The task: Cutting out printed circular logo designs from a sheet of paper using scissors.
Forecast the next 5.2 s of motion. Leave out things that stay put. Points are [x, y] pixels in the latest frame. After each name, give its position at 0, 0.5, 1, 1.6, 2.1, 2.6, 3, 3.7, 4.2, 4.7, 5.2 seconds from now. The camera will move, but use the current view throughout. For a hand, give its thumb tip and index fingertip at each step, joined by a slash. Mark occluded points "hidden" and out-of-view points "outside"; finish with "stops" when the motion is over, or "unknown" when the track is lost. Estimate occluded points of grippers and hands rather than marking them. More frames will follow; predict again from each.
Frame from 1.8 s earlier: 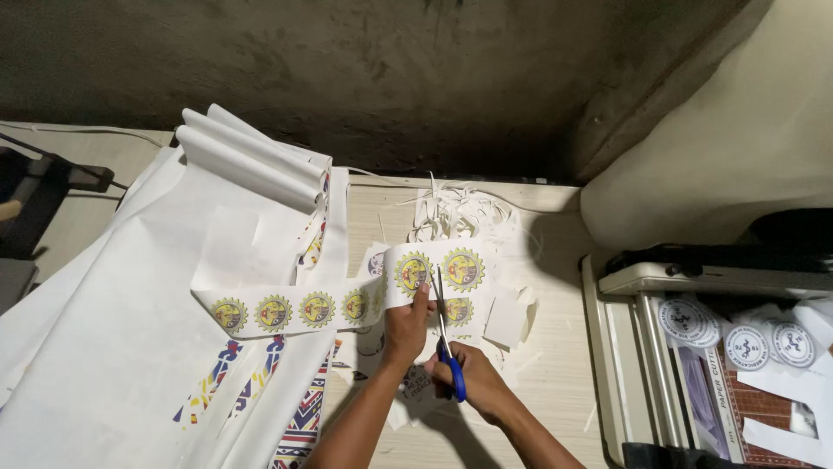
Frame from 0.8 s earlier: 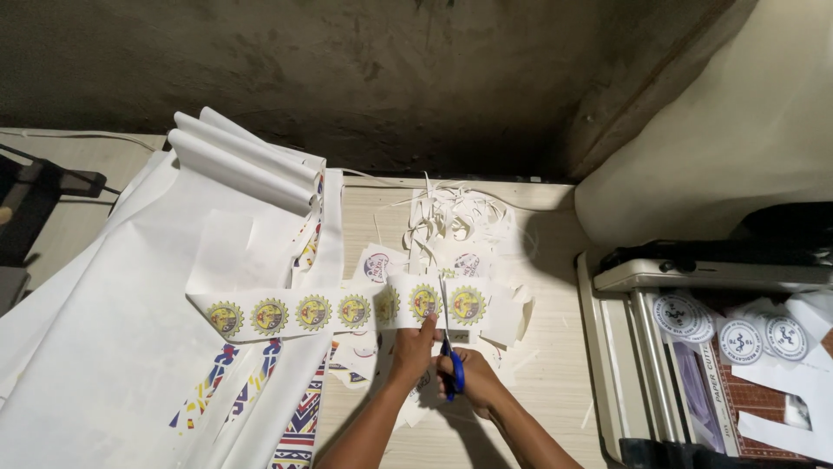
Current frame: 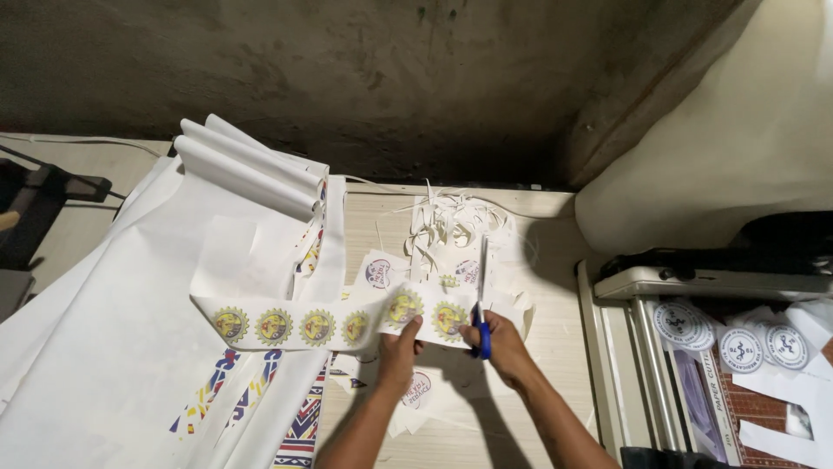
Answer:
blue-handled scissors: [482, 307] [454, 375] [435, 383] [440, 353] [448, 345] [460, 333] [488, 300] [439, 364] [439, 350] [451, 348] [441, 352]
paper strip with yellow gear logos: [328, 326] [318, 319] [315, 318] [325, 316] [328, 326] [320, 330] [330, 320] [332, 307] [339, 306] [345, 313] [318, 333]
left hand: [417, 318]/[418, 314] [403, 293]/[406, 289] [403, 287]/[406, 281] [421, 296]/[424, 293] [433, 316]/[435, 317] [423, 317]/[427, 321] [413, 314]/[411, 312] [413, 291]/[410, 286] [420, 290]/[419, 285] [435, 310]/[429, 303] [424, 320]/[425, 321]
right hand: [461, 325]/[464, 327] [434, 402]/[441, 402] [418, 412]/[425, 412] [421, 376]/[430, 380] [435, 365]/[435, 371] [442, 344]/[438, 350] [466, 322]/[469, 317] [421, 391]/[428, 393] [421, 372]/[429, 377] [437, 368]/[439, 375] [432, 369]/[429, 375]

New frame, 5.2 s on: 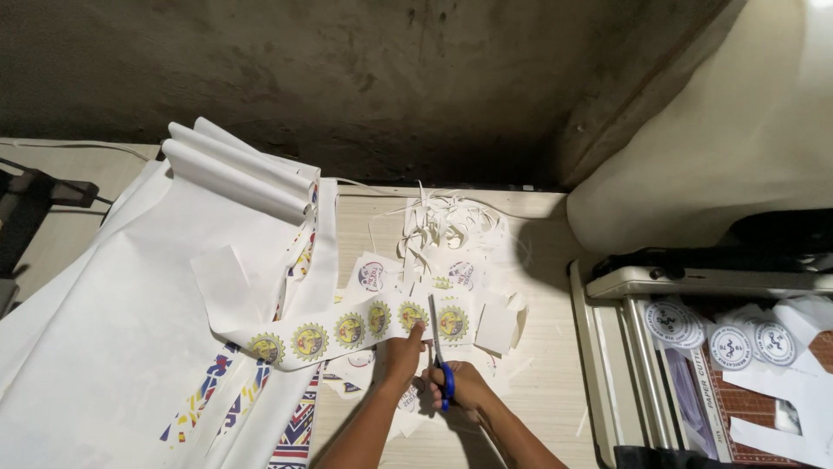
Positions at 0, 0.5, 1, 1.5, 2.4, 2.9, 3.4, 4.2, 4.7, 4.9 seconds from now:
blue-handled scissors: [439, 354] [481, 292] [438, 368] [433, 347] [440, 349] [469, 306] [460, 362] [433, 350] stops
paper strip with yellow gear logos: [315, 337] [328, 323] [318, 314] [332, 313] [325, 339] [339, 334] [339, 304] [352, 306] [346, 323] [332, 333]
left hand: [421, 323]/[422, 324] [412, 314]/[415, 318] [394, 285]/[405, 311] [413, 291]/[416, 294] [425, 319]/[430, 343] [423, 329]/[430, 340] [397, 292]/[403, 300] [413, 293]/[416, 291] [428, 317]/[430, 320] [426, 323]/[428, 345]
right hand: [429, 372]/[427, 378] [461, 313]/[465, 312] [422, 395]/[428, 397] [418, 367]/[424, 376] [428, 363]/[430, 371] [449, 326]/[453, 323] [441, 381]/[446, 386] [417, 371]/[424, 376] [427, 364]/[435, 373] [427, 367]/[429, 376]

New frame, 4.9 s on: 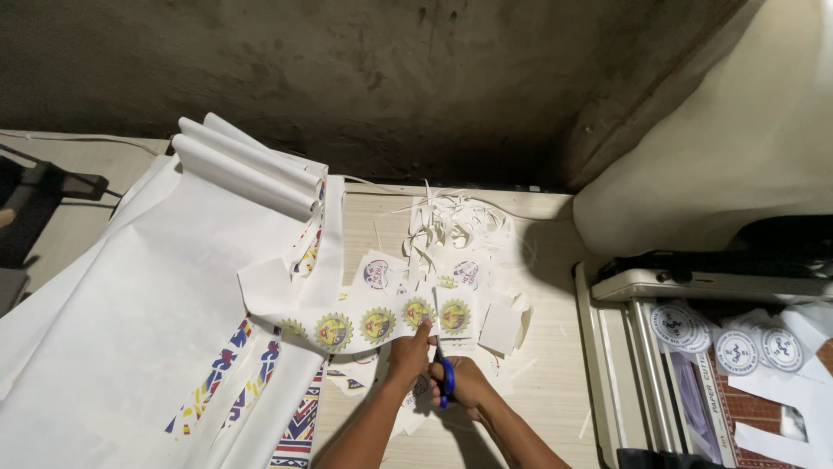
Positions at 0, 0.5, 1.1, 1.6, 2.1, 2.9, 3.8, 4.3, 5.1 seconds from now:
blue-handled scissors: [440, 352] [469, 308] [444, 376] [435, 356] [444, 355] [464, 312] [432, 357] [439, 343] [439, 358]
paper strip with yellow gear logos: [335, 330] [346, 328] [368, 291] [384, 295] [379, 310] [388, 325] [408, 273] [412, 278] [387, 325]
left hand: [429, 322]/[431, 344] [437, 328]/[433, 328] [406, 289]/[403, 289] [418, 296]/[418, 295] [429, 311]/[425, 304] [438, 329]/[434, 319] [413, 287]/[417, 293] [417, 291]/[423, 290] [421, 334]/[425, 357]
right hand: [429, 366]/[431, 375] [450, 325]/[452, 323] [429, 397]/[436, 400] [418, 378]/[426, 384] [425, 374]/[434, 384] [445, 326]/[444, 329] [414, 381]/[421, 383] [422, 364]/[429, 371] [430, 374]/[428, 381]

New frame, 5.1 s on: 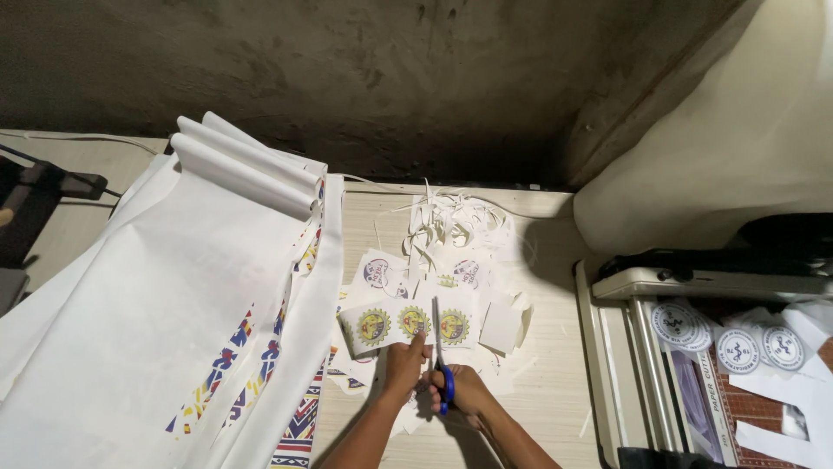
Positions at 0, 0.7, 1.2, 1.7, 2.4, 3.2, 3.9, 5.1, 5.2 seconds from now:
blue-handled scissors: [440, 357] [493, 295] [435, 360] [438, 353] [438, 354] [491, 320] [441, 380] [449, 352] [446, 352]
paper strip with yellow gear logos: [388, 324] [416, 293] [407, 279] [412, 283] [396, 318] [404, 292] [393, 271] [416, 307] [411, 306]
left hand: [422, 333]/[426, 356] [411, 299]/[402, 292] [412, 285]/[408, 280] [419, 290]/[419, 287] [425, 322]/[427, 324] [408, 299]/[410, 299] [407, 281]/[415, 292] [436, 319]/[439, 324] [434, 318]/[438, 327]
right hand: [430, 373]/[429, 381] [470, 312]/[472, 315] [419, 383]/[426, 387] [419, 374]/[430, 381] [428, 369]/[424, 377] [472, 335]/[470, 342] [423, 404]/[428, 403] [433, 369]/[441, 378] [433, 366]/[437, 376]

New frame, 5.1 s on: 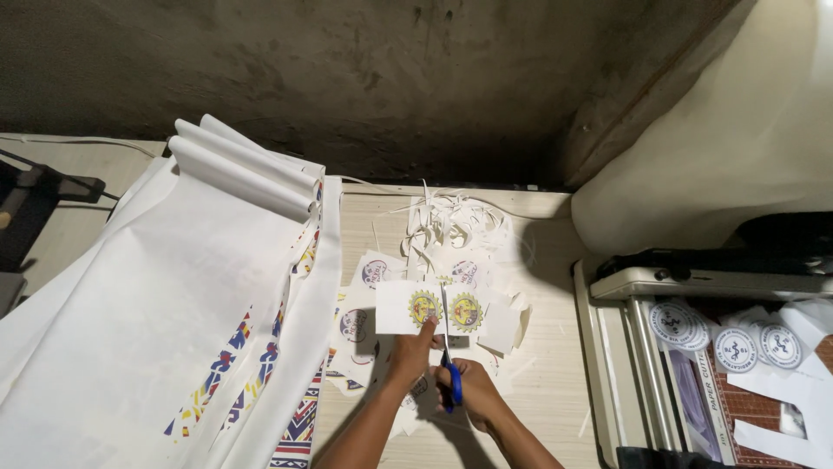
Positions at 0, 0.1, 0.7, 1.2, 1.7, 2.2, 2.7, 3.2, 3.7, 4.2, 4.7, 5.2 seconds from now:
blue-handled scissors: [446, 352] [444, 352] [480, 296] [506, 313] [464, 373] [479, 367] [498, 362] [511, 359] [510, 313] [463, 364] [467, 358] [481, 363]
paper strip with yellow gear logos: [414, 307] [409, 306] [449, 351] [448, 322] [441, 290] [466, 294] [480, 311] [479, 315] [448, 308] [434, 291] [441, 289] [460, 298]
left hand: [434, 319]/[437, 324] [432, 318]/[435, 327] [441, 373]/[447, 361] [437, 327]/[440, 321] [429, 295]/[427, 285] [457, 299]/[457, 291] [481, 316]/[478, 308] [483, 321]/[478, 309] [459, 320]/[455, 317] [451, 297]/[446, 298] [456, 295]/[451, 296] [475, 308]/[470, 314]
right hand: [430, 369]/[439, 378] [431, 366]/[435, 376] [460, 322]/[460, 316] [472, 329]/[481, 325] [445, 398]/[451, 402] [461, 388]/[466, 393] [477, 376]/[482, 381] [494, 363]/[493, 379] [486, 327]/[487, 327] [442, 387]/[448, 388] [446, 379]/[453, 383] [464, 384]/[465, 387]

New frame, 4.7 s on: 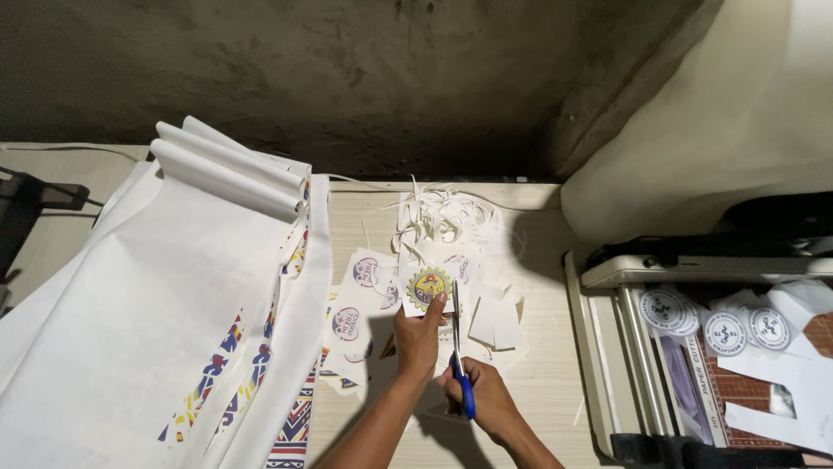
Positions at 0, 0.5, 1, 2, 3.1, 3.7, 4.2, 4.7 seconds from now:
blue-handled scissors: [458, 357] [473, 362] [484, 363] [517, 325] [559, 421] [536, 342] [537, 370] [513, 413]
paper strip with yellow gear logos: [429, 289] [449, 298] [466, 310] [482, 345] [502, 398] stops
paper square with yellow gear logo: [442, 327] [442, 327] [442, 327] [442, 327] [471, 301] [545, 357] [532, 343] [538, 331]
left hand: [445, 295]/[440, 296] [465, 307]/[460, 313] [478, 319]/[471, 315] [462, 352]/[462, 352] [447, 318]/[459, 305] [493, 370]/[492, 357] [481, 359]/[478, 349] [485, 349]/[481, 336]
right hand: [439, 379]/[445, 383] [457, 384]/[458, 386] [467, 376]/[468, 382] [499, 347]/[507, 348] [538, 438]/[546, 438] [513, 360]/[512, 357] [515, 392]/[520, 381] [498, 443]/[502, 438]

